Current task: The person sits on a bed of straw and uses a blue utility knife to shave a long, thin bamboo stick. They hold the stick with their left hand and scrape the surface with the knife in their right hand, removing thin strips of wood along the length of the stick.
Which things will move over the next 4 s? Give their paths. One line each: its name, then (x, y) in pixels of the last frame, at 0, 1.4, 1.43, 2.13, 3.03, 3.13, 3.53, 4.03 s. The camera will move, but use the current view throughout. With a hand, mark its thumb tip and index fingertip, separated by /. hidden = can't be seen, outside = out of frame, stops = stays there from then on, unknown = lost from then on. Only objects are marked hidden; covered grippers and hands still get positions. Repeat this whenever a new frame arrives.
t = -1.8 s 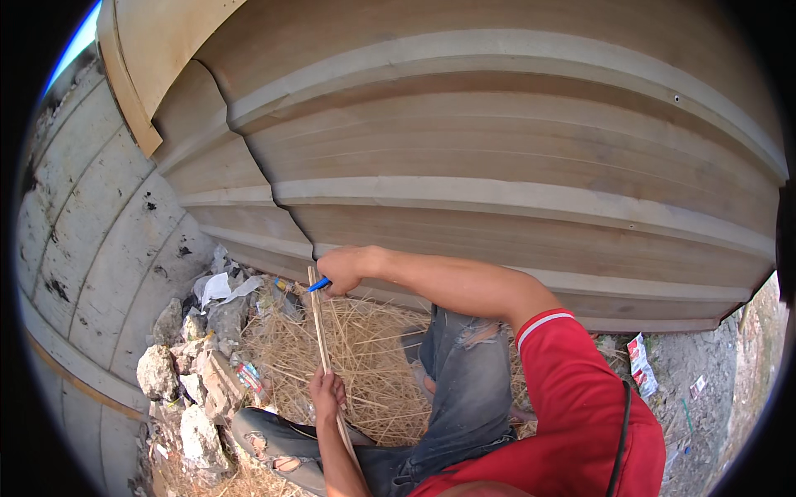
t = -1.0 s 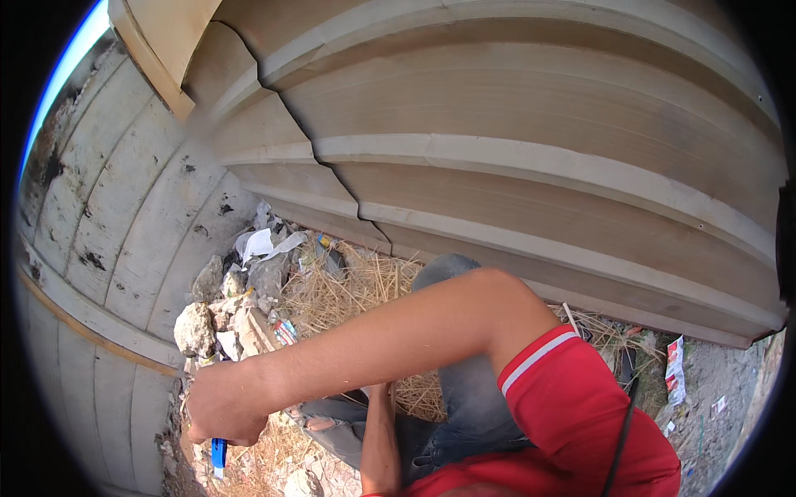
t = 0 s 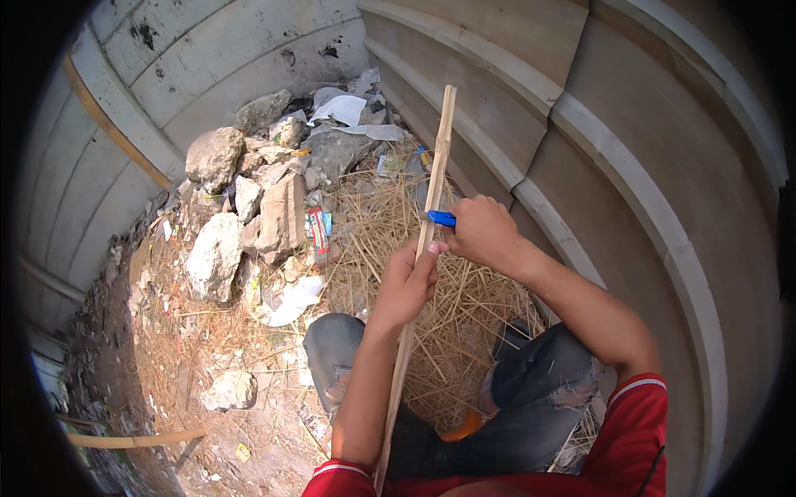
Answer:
long thin bamboo stick: (413, 292) (417, 306) (416, 305) (450, 304) (431, 300) (430, 301) (435, 310) (435, 302)
blue utility knife: (444, 219) (467, 196) (471, 193) (522, 176) (455, 240) (455, 227) (469, 199) (495, 196)
left hand: (434, 243)/(445, 250) (427, 271)/(435, 290) (427, 270)/(434, 289) (457, 284)/(460, 303) (435, 247)/(446, 250) (439, 255)/(449, 257) (438, 265)/(454, 265) (432, 261)/(451, 258)
right hand: (456, 225)/(463, 225) (458, 221)/(474, 217) (459, 217)/(473, 211) (496, 164)/(490, 175) (473, 241)/(476, 234) (478, 220)/(479, 216) (472, 213)/(477, 214) (471, 205)/(476, 182)

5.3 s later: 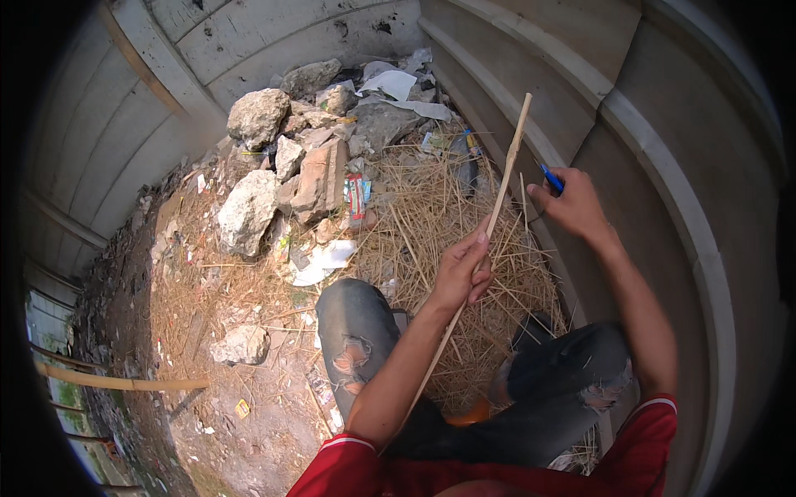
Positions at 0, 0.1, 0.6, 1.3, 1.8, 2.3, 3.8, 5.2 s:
long thin bamboo stick: (473, 276) (474, 274) (464, 275) (472, 297) (496, 286) (467, 279) (487, 294) (400, 128)
blue utility knife: (553, 181) (535, 196) (496, 208) (517, 186) (587, 176) (541, 197) (583, 178) (492, 128)
left hand: (484, 236)/(494, 218) (483, 234)/(492, 217) (471, 234)/(486, 225) (489, 252)/(496, 239) (503, 279)/(513, 254) (462, 257)/(490, 253) (495, 277)/(511, 272) outside
right hand: (535, 187)/(550, 196) (528, 209)/(542, 214) (516, 205)/(520, 205) (530, 193)/(532, 191) (583, 193)/(592, 196) (512, 193)/(521, 199) (554, 164)/(553, 173) (476, 124)/(461, 146)

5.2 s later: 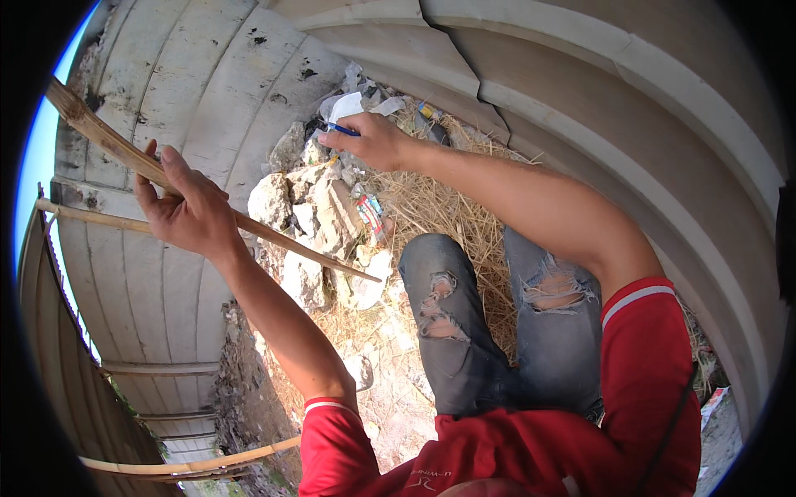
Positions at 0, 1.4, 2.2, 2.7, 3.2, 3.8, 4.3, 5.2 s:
long thin bamboo stick: (236, 219) (420, 188) (391, 198) (394, 204) (382, 215) (388, 208) (384, 212) (429, 180)
blue utility knife: (346, 130) (399, 136) (427, 217) (418, 174) (418, 200) (423, 211) (412, 227) (417, 47)
left hand: (175, 153)/(172, 148) (476, 287)/(492, 291) (418, 234)/(424, 239) (431, 258)/(441, 266) (413, 253)/(425, 257) (417, 249)/(430, 261) (413, 256)/(421, 265) (488, 332)/(496, 336)
right hand: (321, 146)/(345, 155) (378, 152)/(405, 155) (434, 208)/(441, 203) (439, 170)/(440, 165) (426, 210)/(426, 199) (435, 221)/(442, 206) (422, 218)/(430, 212) (424, 64)/(439, 59)

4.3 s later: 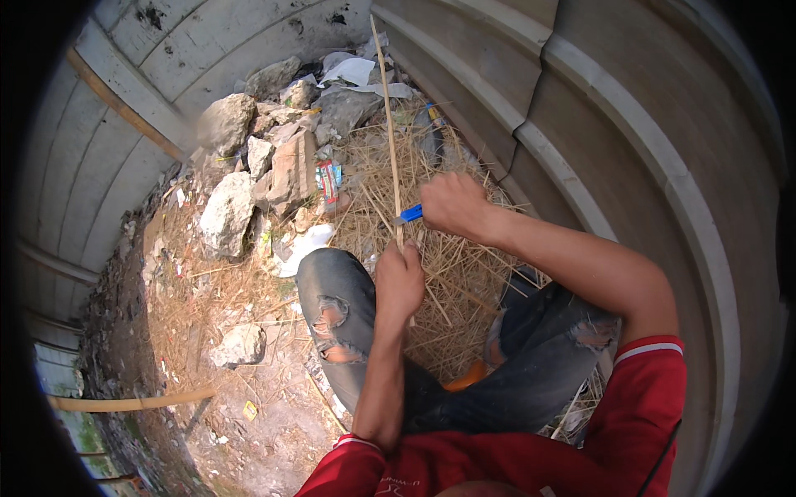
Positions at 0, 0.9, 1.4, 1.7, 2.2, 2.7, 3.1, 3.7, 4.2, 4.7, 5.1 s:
long thin bamboo stick: (396, 184) (454, 176) (384, 200) (388, 203) (388, 210) (397, 235) (452, 258) (460, 244) (450, 233) (447, 236) (460, 228)
blue utility knife: (414, 212) (522, 62) (582, 304) (559, 365) (562, 371) (573, 265) (485, 302) (476, 334) (466, 309) (465, 213) (466, 110)
left hand: (409, 242)/(406, 254) (454, 345)/(456, 352) (418, 316)/(422, 325) (412, 307)/(417, 314) (409, 316)/(414, 318) (398, 324)/(423, 313) (450, 352)/(468, 336) (455, 344)/(458, 335) (458, 331)/(453, 329) (456, 343)/(457, 339) (461, 382)/(465, 375)
right hand: (431, 208)/(439, 206) (519, 79)/(528, 84) (575, 304)/(579, 305) (553, 368)/(557, 367) (556, 370)/(558, 370) (576, 273)/(567, 286) (475, 313)/(491, 309) (470, 346)/(496, 334) (461, 325)/(488, 307) (453, 225)/(486, 226) (453, 109)/(483, 127)

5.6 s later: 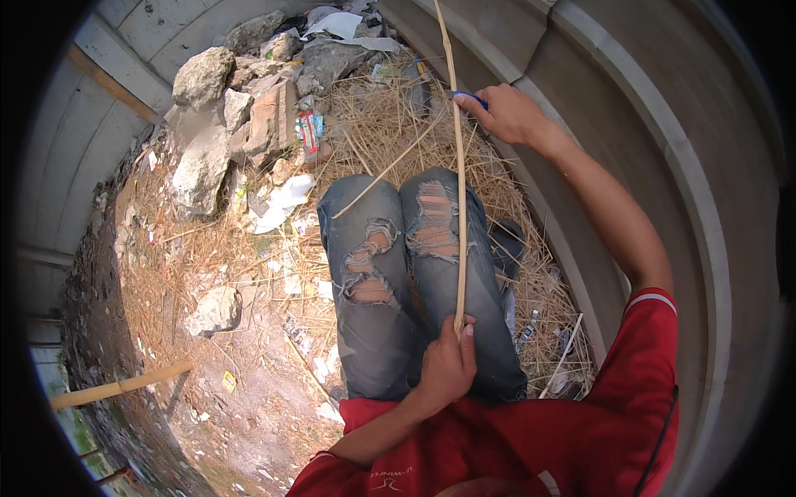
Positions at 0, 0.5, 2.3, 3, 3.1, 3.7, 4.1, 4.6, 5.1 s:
long thin bamboo stick: (461, 171) (467, 181) (494, 123) (481, 250) (475, 252) (455, 246) (452, 241) (458, 247) (458, 252)
blue utility knife: (471, 97) (484, 290) (533, 202) (511, 244) (511, 237) (481, 250) (476, 215) (491, 194) (541, 147)
left hand: (469, 329)/(467, 319) (465, 329)/(457, 316) (521, 297)/(514, 274) (470, 293)/(453, 258) (471, 292)/(454, 259) (463, 251)/(453, 257) (462, 252)/(450, 256) (463, 259)/(451, 264) (455, 273)/(450, 294)
right hand: (459, 100)/(492, 119) (477, 303)/(500, 291) (505, 219)/(501, 203) (509, 230)/(496, 217) (511, 223)/(497, 211) (487, 262)/(499, 256) (497, 216)/(508, 206) (511, 199)/(521, 189) (540, 164)/(547, 170)

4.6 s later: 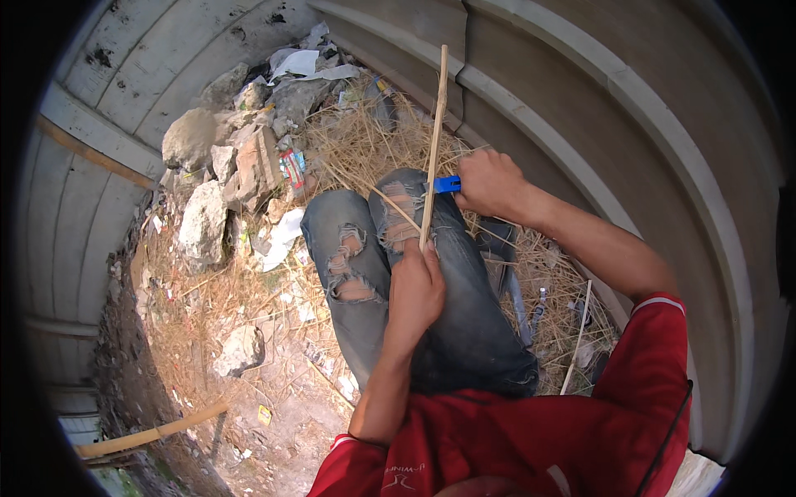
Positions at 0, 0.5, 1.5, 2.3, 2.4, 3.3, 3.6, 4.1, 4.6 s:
long thin bamboo stick: (424, 239) (426, 244) (433, 243) (417, 233) (412, 231) (414, 227) (426, 220) (452, 240) (421, 231)
blue utility knife: (449, 184) (483, 126) (458, 184) (450, 121) (447, 127) (485, 72) (456, 206) (493, 75) (448, 197)
left hand: (430, 248)/(423, 256) (426, 264)/(429, 285) (434, 252)/(440, 274) (411, 249)/(421, 272) (407, 248)/(418, 271) (407, 248)/(425, 268) (422, 220)/(438, 233) (443, 250)/(453, 272) (419, 231)/(436, 259)
right hand: (468, 182)/(478, 171) (485, 141)/(496, 146) (472, 202)/(482, 194) (439, 151)/(451, 152) (444, 149)/(455, 148) (459, 79)/(466, 87) (464, 209)/(472, 205) (497, 98)/(505, 100) (463, 192)/(469, 185)

